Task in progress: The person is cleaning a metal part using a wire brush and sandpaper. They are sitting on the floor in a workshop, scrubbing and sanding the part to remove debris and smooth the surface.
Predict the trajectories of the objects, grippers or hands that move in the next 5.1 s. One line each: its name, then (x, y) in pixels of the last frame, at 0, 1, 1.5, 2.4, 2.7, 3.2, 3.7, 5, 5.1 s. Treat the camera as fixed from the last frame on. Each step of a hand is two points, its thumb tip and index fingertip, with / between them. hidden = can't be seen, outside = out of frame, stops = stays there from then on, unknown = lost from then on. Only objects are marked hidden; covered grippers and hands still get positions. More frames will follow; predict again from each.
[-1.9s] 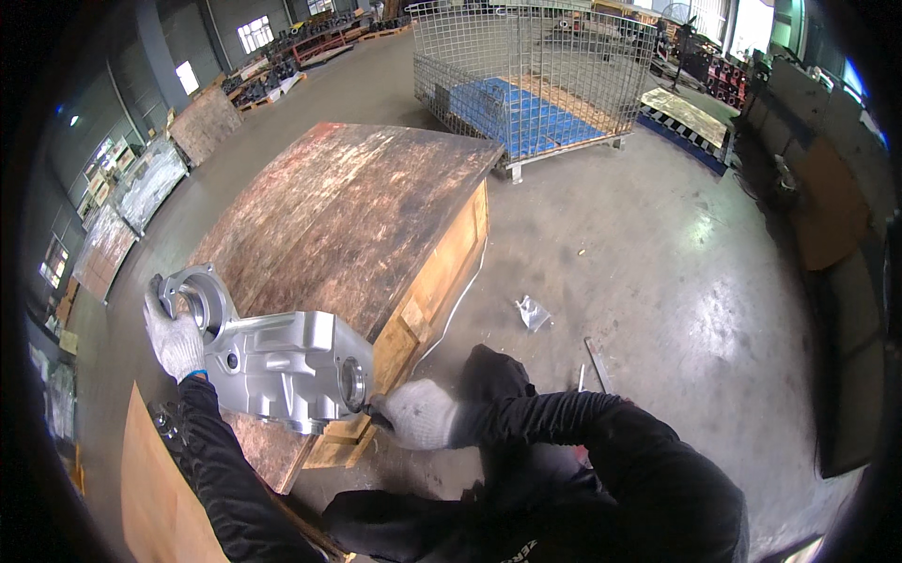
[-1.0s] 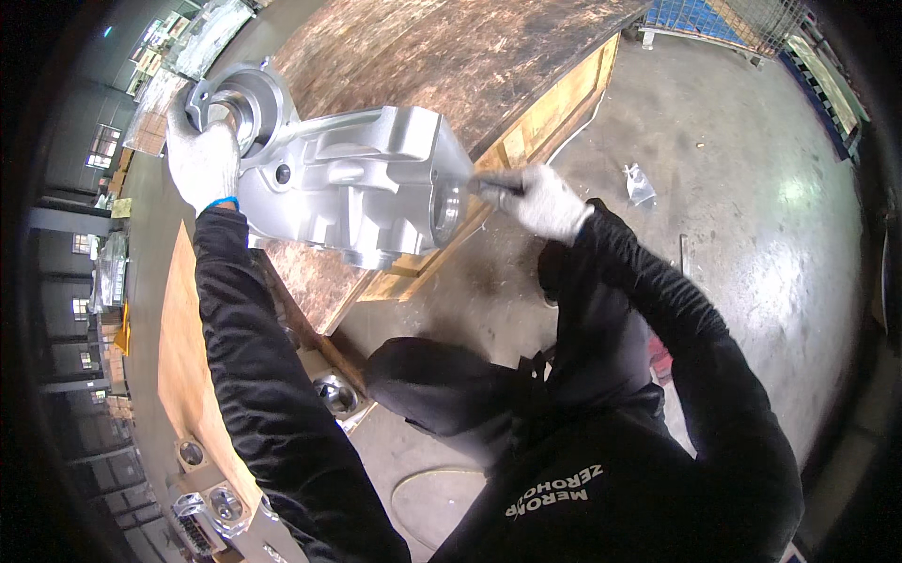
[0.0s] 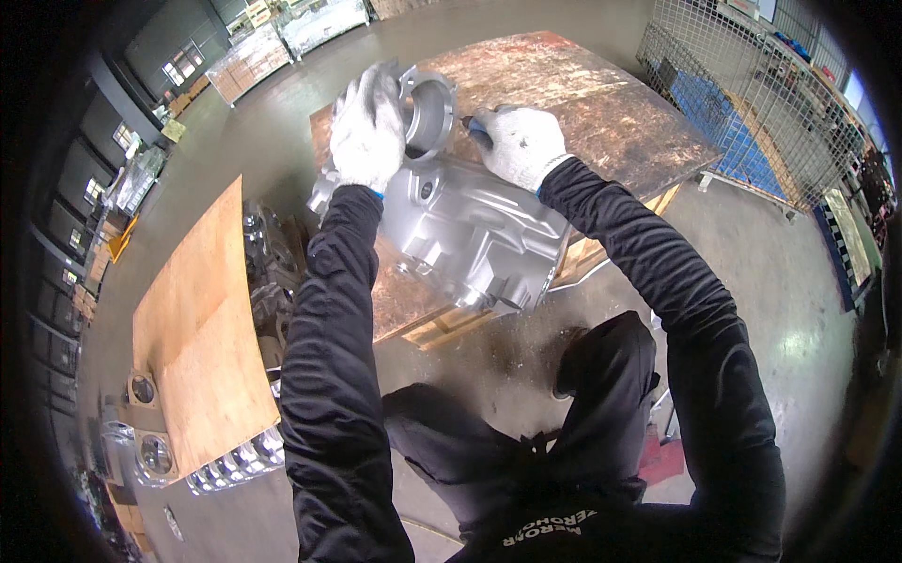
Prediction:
blue and black handled hand tool: (478, 132) (478, 97) (478, 79) (483, 162) (512, 173) (599, 194) (548, 269) (507, 311) (505, 312)
left hand: (390, 86)/(389, 68) (372, 87)/(395, 67) (377, 91)/(391, 66) (359, 91)/(378, 72) (359, 80)/(377, 71) (354, 90)/(368, 71) (407, 97)/(372, 68) (440, 233)/(438, 201) (439, 232)/(435, 201)
right hand: (478, 136)/(484, 128) (418, 99)/(434, 90) (474, 76)/(472, 76) (486, 167)/(466, 149) (517, 178)/(498, 159) (591, 208)/(580, 184) (550, 264)/(536, 254) (511, 315)/(501, 298) (512, 319)/(501, 302)

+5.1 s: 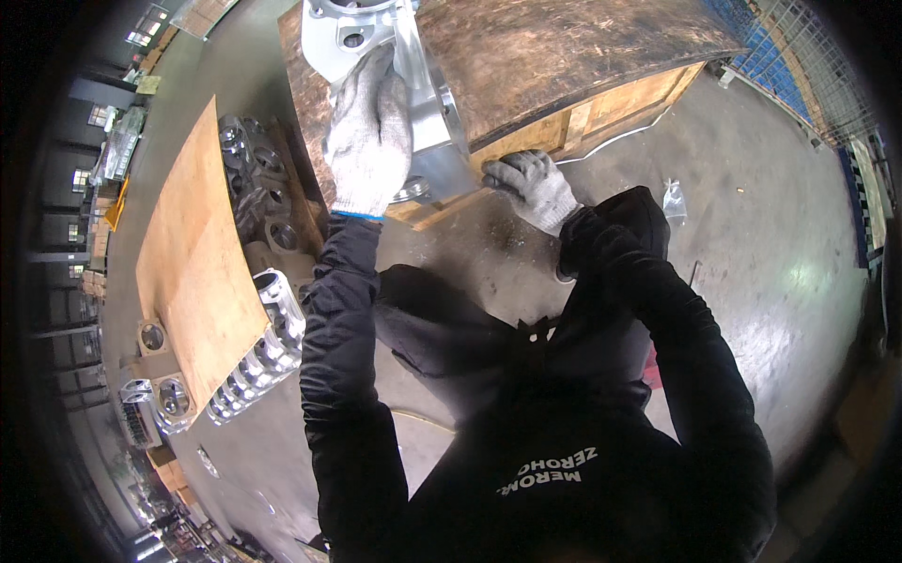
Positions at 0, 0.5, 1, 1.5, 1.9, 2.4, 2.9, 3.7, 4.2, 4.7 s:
silver cast metal housing: (402, 84) (387, 62) (440, 40) (448, 32) (444, 36) (444, 36) (444, 35) (444, 34) (447, 31) (454, 30)
blue and black handled hand tool: (495, 180) (511, 209) (544, 143) (540, 139) (544, 138) (536, 141) (537, 140) (474, 189) (546, 140) (540, 140)
left hand: (395, 87)/(389, 54) (475, 141)/(505, 96) (578, 70)/(564, 44) (579, 68)/(567, 46) (582, 70)/(568, 46) (585, 72)/(571, 41) (587, 75)/(564, 38) (581, 68)/(568, 38) stops
right hand: (503, 189)/(489, 170) (503, 218)/(507, 197) (533, 147)/(542, 141) (526, 145)/(536, 134) (530, 144)/(542, 134) (522, 147)/(532, 141) (521, 148)/(531, 142) (474, 193)/(480, 179) (529, 141)/(537, 144) (524, 143)/(530, 139)

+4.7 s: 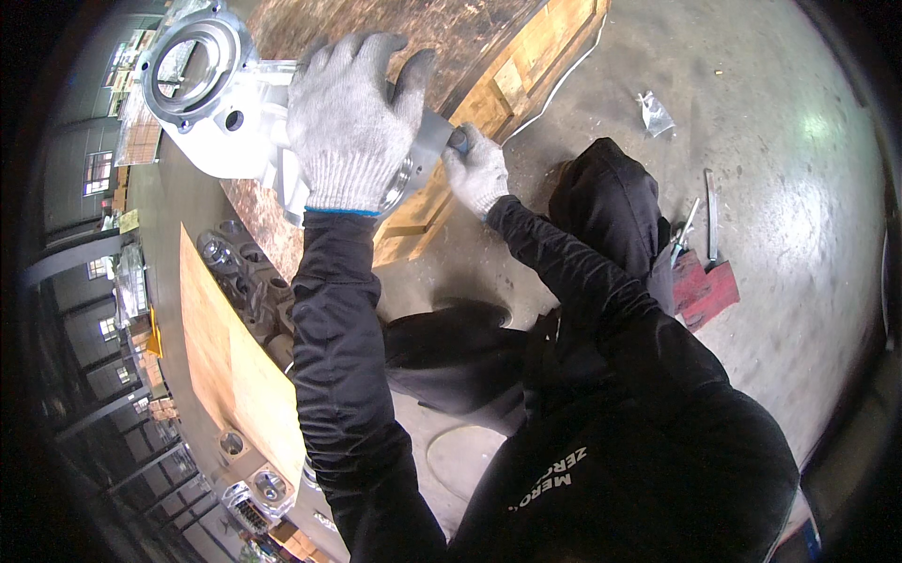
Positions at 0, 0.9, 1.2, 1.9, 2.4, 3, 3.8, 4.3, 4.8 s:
silver cast metal housing: (271, 127) (268, 137) (276, 129) (341, 139) (348, 147) (348, 143) (354, 148) (273, 130) (273, 130)
blue and black handled hand tool: (459, 141) (433, 188) (421, 248) (690, 284) (702, 250) (702, 250) (702, 250) (702, 250) hidden
red sandpaper sheet: (722, 286) (722, 286) (722, 286) (722, 286) (722, 286) (722, 286) (728, 285) (680, 108) (441, 291)
worn red sandpaper sheet: (689, 284) (689, 284) (689, 284) (689, 284) (689, 284) (643, 304) (633, 307) hidden hidden
left hand: (429, 63)/(396, 43) (432, 61)/(401, 38) (431, 58)/(400, 42) (347, 88)/(343, 68) (321, 87)/(328, 58) (325, 82)/(334, 54) (329, 91)/(336, 62) (513, 213)/(494, 177) (435, 290)/(436, 253)
right hand: (450, 149)/(455, 141) (420, 204)/(428, 197) (411, 252)/(421, 242) (678, 282)/(686, 281) (696, 281)/(718, 272) (647, 310)/(671, 304) (724, 298)/(720, 296) (754, 156)/(743, 138) (482, 231)/(460, 215)

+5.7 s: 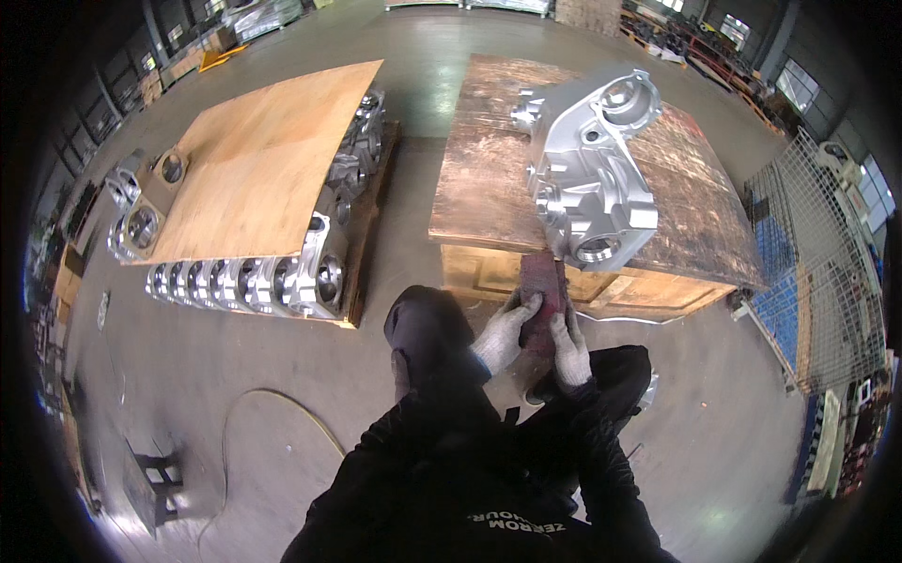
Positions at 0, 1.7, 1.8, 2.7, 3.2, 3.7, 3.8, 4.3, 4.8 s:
silver cast metal housing: (592, 169) (592, 169) (592, 169) (592, 169) (582, 159) (596, 151) (591, 154) stops
red sandpaper sheet: (540, 298) (544, 306) (543, 299) (598, 293) (600, 265) (600, 272) (594, 272) (597, 262) (595, 259)
left hand: (537, 293)/(545, 288) (524, 308)/(516, 293) (529, 309)/(522, 288) (538, 285)/(537, 285) (637, 212)/(642, 195) (647, 201)/(647, 193) (639, 201)/(642, 192) (644, 202)/(643, 193) (649, 199)/(644, 188)
right hand: (557, 317)/(562, 297) (561, 325)/(564, 306) (543, 325)/(558, 303) (581, 330)/(597, 289) (588, 294)/(586, 262) (605, 274)/(594, 259) (591, 273)/(583, 263) (579, 295)/(581, 257) (574, 256)/(577, 247)

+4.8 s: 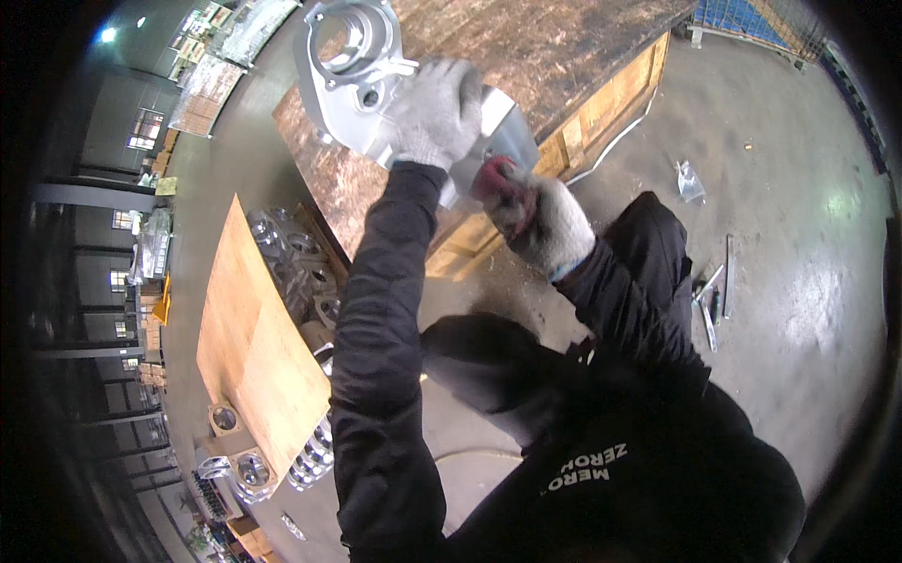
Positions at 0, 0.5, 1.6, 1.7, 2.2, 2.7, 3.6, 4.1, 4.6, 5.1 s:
red sandpaper sheet: (502, 190) (499, 206) (550, 190) (577, 115) (382, 39) (367, 44) (380, 26) (392, 15) (409, 35) (498, 92)
left hand: (482, 76)/(469, 69) (476, 75)/(471, 69) (451, 78)/(443, 41) (377, 78)/(359, 42) (322, 4)/outside (302, 11)/(318, 1) (313, 18)/(322, 12) (308, 16)/(328, 10) (300, 22)/(323, 14) (306, 31)/(309, 27)
right hand: (482, 208)/(481, 189) (501, 197)/(492, 183) (573, 211)/(561, 171) (581, 151)/(571, 108) (406, 58)/(398, 48) (398, 50)/(389, 43) (409, 57)/(399, 42) outside (420, 39)/(415, 31) (510, 111)/(500, 102)

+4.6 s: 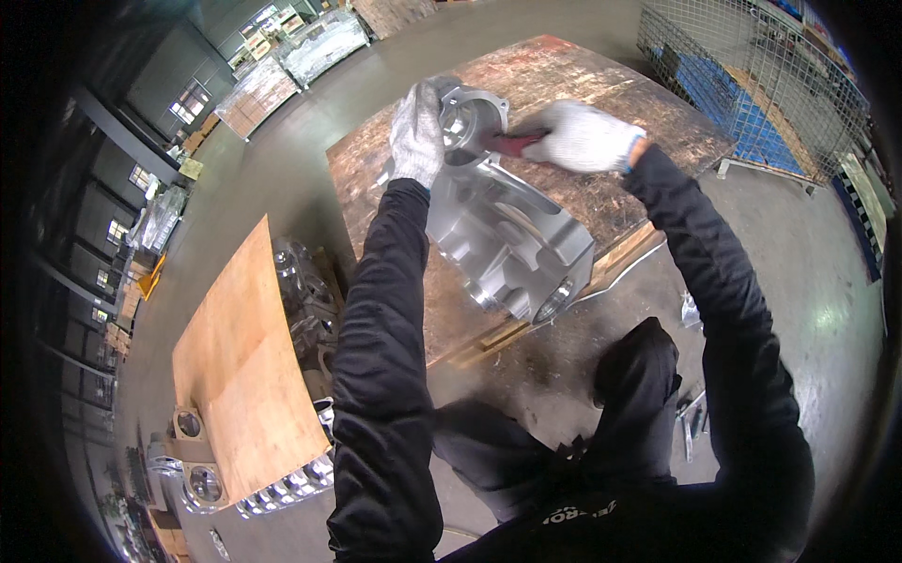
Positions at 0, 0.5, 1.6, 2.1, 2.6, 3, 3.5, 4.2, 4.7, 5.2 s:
silver cast metal housing: (486, 218) (474, 218) (497, 234) (496, 226) (501, 221) (502, 231) (493, 242) (475, 227) (483, 242) (488, 234)
red sandpaper sheet: (513, 144) (576, 224) (491, 265) (452, 322) (451, 296) (443, 317) (464, 308) (477, 297) (477, 274) (488, 256)
left hand: (421, 87)/(438, 85) (418, 96)/(416, 90) (443, 189)/(419, 154) (419, 238)/(412, 217) (397, 248)/(405, 231) (405, 244)/(396, 220) (381, 290)/(358, 267) (458, 292)/(457, 281) (487, 279)/(475, 268) (496, 264)/(492, 253)
right hand: (525, 154)/(516, 140) (584, 244)/(573, 231) (517, 297)/(500, 276) (443, 329)/(439, 315) (467, 284)/(451, 277) (451, 317)/(442, 298) (481, 321)/(475, 304) (549, 89)/(552, 85) (556, 89)/(545, 91) (555, 88)/(553, 85)

